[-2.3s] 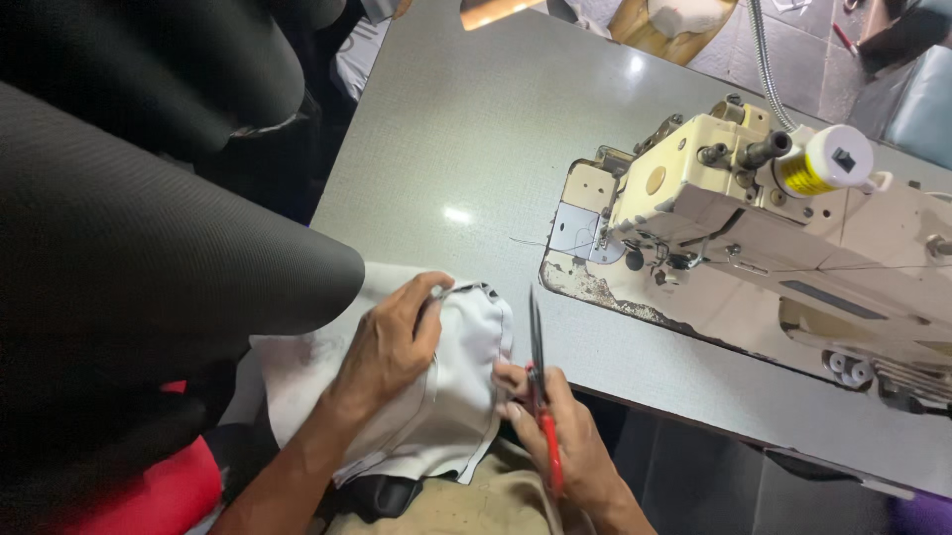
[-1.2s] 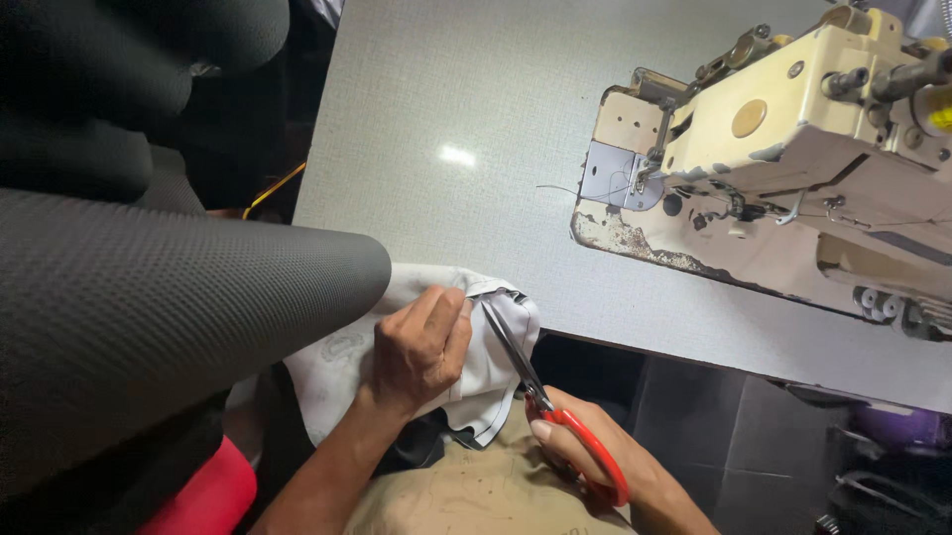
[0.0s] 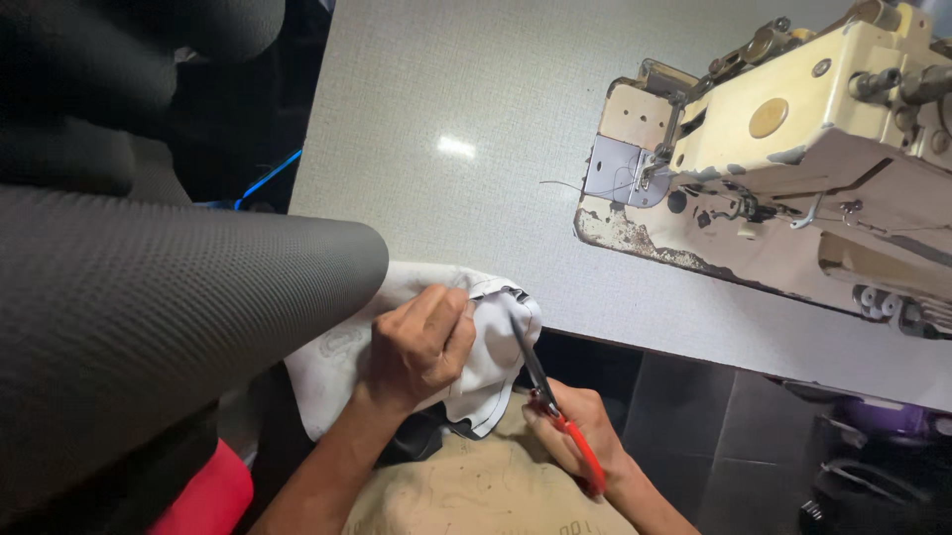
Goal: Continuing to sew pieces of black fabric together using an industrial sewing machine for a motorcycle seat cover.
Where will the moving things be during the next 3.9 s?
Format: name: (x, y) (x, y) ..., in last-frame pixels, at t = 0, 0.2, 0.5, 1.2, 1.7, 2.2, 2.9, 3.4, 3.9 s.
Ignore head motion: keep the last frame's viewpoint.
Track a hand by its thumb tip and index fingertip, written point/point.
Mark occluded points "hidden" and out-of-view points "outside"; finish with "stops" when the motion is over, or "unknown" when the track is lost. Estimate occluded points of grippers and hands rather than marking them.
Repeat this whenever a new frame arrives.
red-handled scissors: (553, 406) (554, 405) (543, 402) (549, 397) (618, 368) (640, 308) (633, 308) (631, 304) (658, 314)
black seat cover with white backing: (409, 354) (404, 354) (396, 359) (394, 360) (382, 362) (392, 366) stops
left hand: (467, 311)/(465, 317) (478, 344)/(459, 324) (452, 340)/(452, 327) (446, 336)/(462, 327) (486, 320)/(499, 266) (494, 296)/(487, 293) (489, 292)/(482, 292) (490, 293)/(483, 292) (501, 309)/(507, 291)
right hand: (530, 413)/(547, 432) (532, 440)/(544, 436) (531, 435)/(544, 436) (558, 429)/(569, 430) (597, 410)/(629, 386) (669, 324)/(680, 320) (647, 328)/(677, 321) (636, 321)/(676, 316) (668, 348)/(683, 326)

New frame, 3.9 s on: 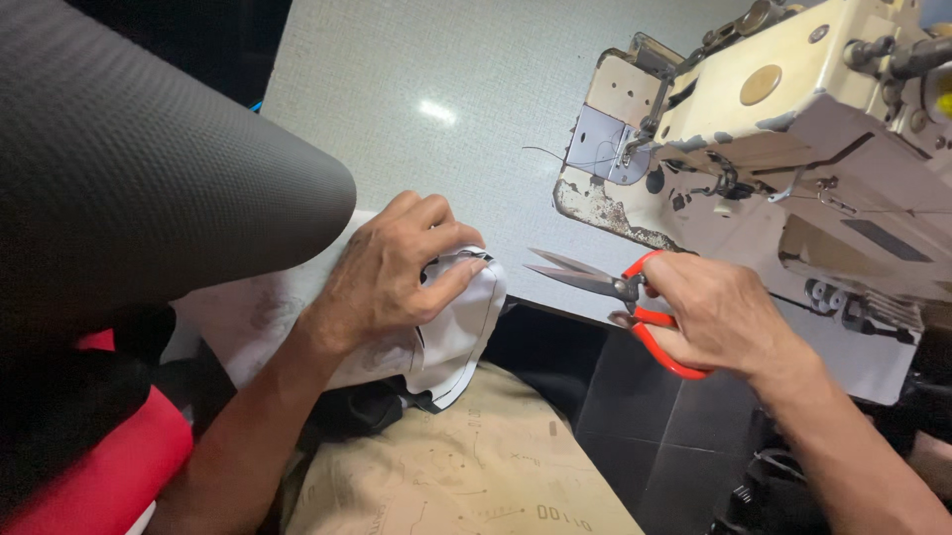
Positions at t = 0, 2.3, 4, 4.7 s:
red-handled scissors: (628, 293) (879, 375) (865, 351) (865, 351)
black seat cover with white backing: (354, 320) outside hidden (660, 23)
right hand: (635, 326)/(651, 305) (877, 377)/(859, 402) (702, 400)/(707, 391) (745, 282)/(743, 247)

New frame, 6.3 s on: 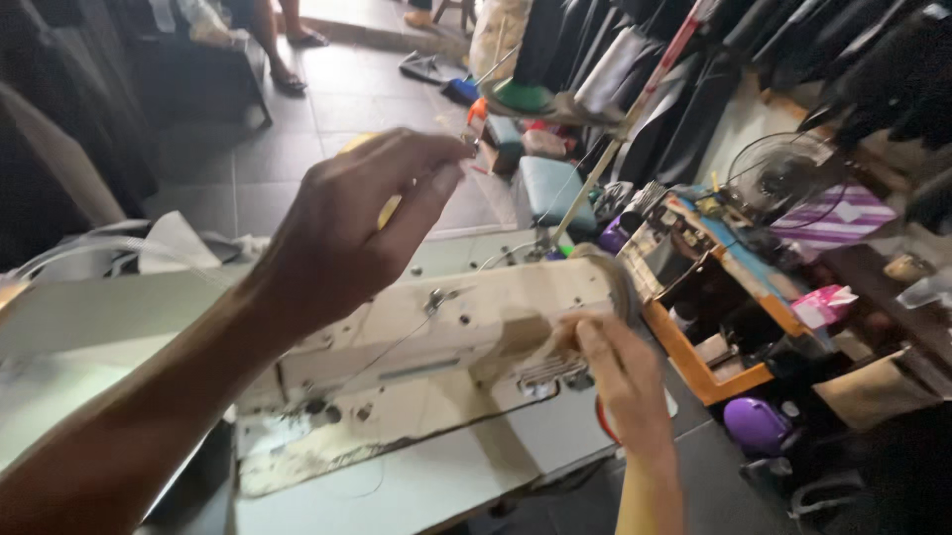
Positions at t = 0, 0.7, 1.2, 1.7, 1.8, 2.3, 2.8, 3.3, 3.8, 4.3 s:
right hand: (586, 335)/(558, 343) (658, 22)/(652, 45) (620, 144)/(577, 151) (666, 166)/(648, 170) (628, 168)/(612, 171) outside (732, 30)/(709, 50) (715, 49)/(691, 72) (698, 92)/(678, 104) (699, 125)/(673, 97)

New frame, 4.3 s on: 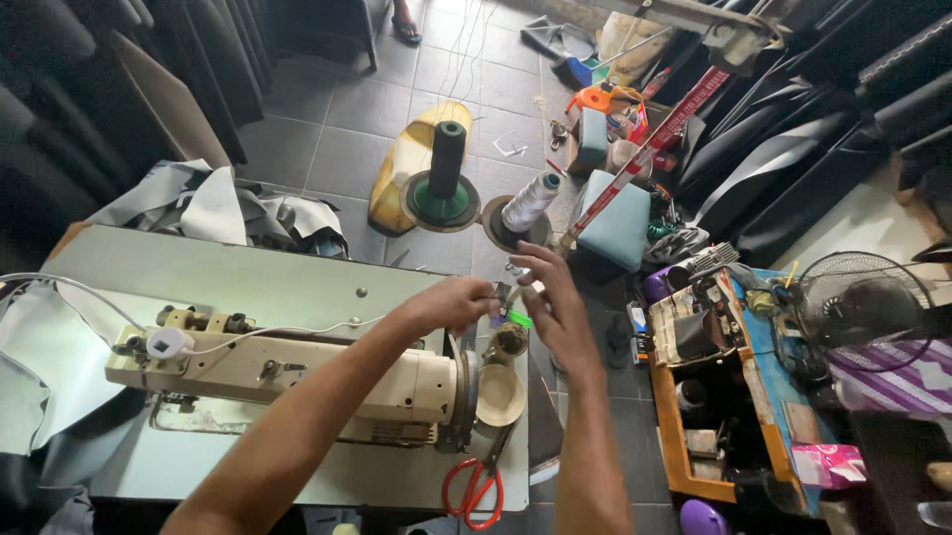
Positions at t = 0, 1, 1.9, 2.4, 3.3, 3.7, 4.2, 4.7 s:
white thread cone: (530, 202) (530, 202) (539, 193) (545, 168) (549, 154) (536, 196) (527, 205) (527, 205)
strand of white thread: hidden hidden hidden hidden (528, 428) (524, 401) (513, 390) (387, 405)
left hand: (503, 311)/(496, 319) (354, 368)/(371, 386) (533, 221)/(543, 174) (550, 193)/(555, 148) (569, 173)/(560, 133) (558, 206)/(548, 174) (529, 209)/(521, 174) (391, 415)/(419, 401)
right hand: (530, 301)/(518, 265) (544, 141)/(531, 161) (549, 121)/(537, 143) (554, 108)/(549, 132) (540, 458)/(554, 470) (538, 426)/(534, 448) (521, 382)/(509, 393) (422, 426)/(421, 427)

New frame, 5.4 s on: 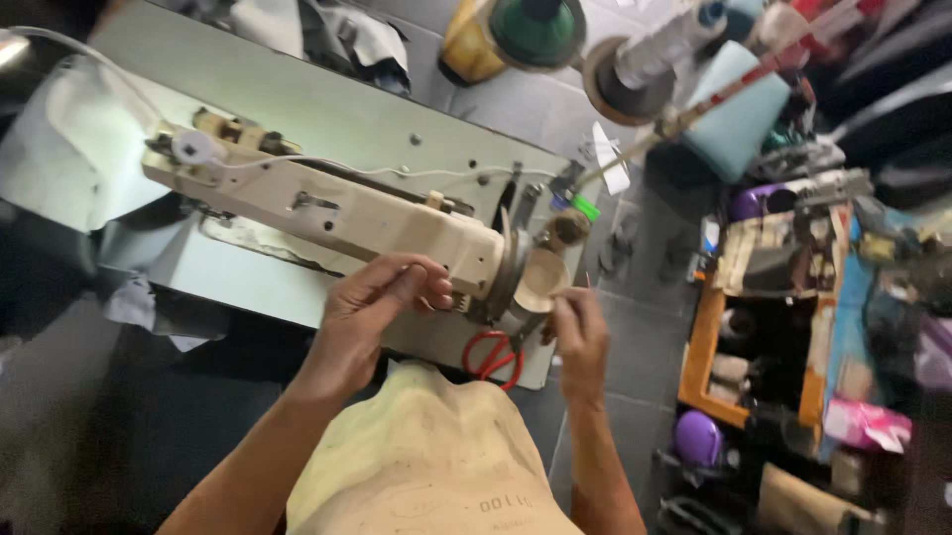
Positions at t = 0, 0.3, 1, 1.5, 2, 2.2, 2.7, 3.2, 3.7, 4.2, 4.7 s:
red-handled scissors: (503, 352) (509, 346) (629, 394) (541, 305) (530, 368) (495, 385) (503, 379) (500, 356) (617, 409) hidden hidden
strand of white thread: (428, 294) (494, 293) (475, 295) (469, 319) (468, 276) (474, 273) (486, 294) (494, 253) (790, 13) outside outside
left hand: (427, 280)/(446, 283) (489, 312)/(502, 295) (463, 332)/(494, 269) (468, 352)/(497, 274) (461, 293)/(462, 288) (466, 291)/(466, 288) (472, 308)/(475, 305) (483, 246)/(488, 240) (782, 25)/(766, 29) outside outside
right hand: (564, 319)/(561, 314) (488, 367)/(512, 356) (576, 410)/(588, 405) (481, 337)/(505, 327) (513, 387)/(510, 401) (478, 395)/(489, 411) (482, 394)/(493, 410) (505, 382)/(507, 353) (719, 182)/(712, 129) outside outside

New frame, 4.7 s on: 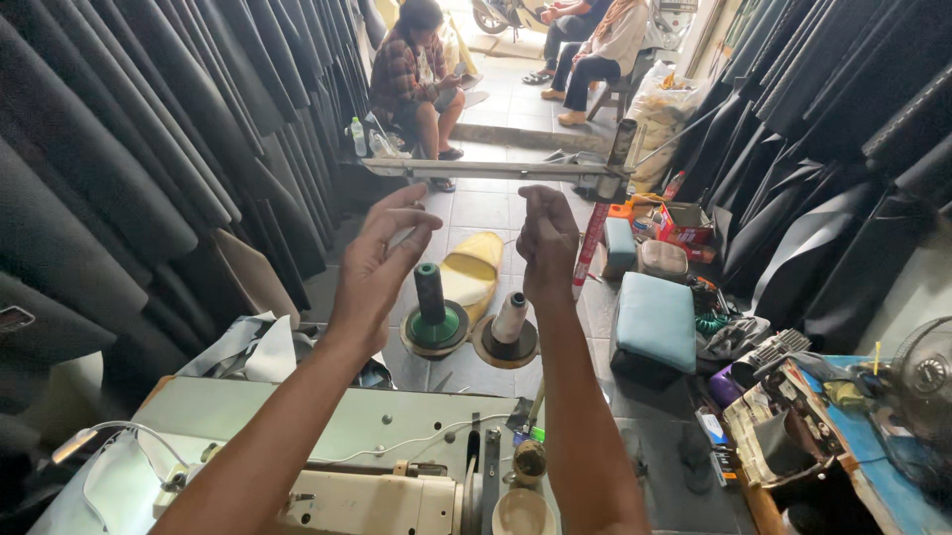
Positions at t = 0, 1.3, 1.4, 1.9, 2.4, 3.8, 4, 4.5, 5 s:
strand of white thread: (524, 190) (537, 178) (536, 179) (505, 199) (528, 179) (529, 178) (514, 189) (525, 181) (392, 234)
left hand: (429, 235)/(442, 231) (436, 290)/(448, 286) (437, 290)/(450, 287) (439, 292)/(454, 289) (438, 297)/(452, 293) (462, 242)/(473, 231) (500, 206)/(503, 195) (524, 198)/(521, 193) (399, 262)/(395, 260)
right hand: (533, 208)/(524, 199) (537, 190)/(537, 189) (537, 190)/(538, 188) (518, 207)/(510, 207) (531, 192)/(523, 187) (533, 185)/(534, 175) (528, 184)/(525, 175) (537, 186)/(527, 181) (532, 253)/(541, 206)

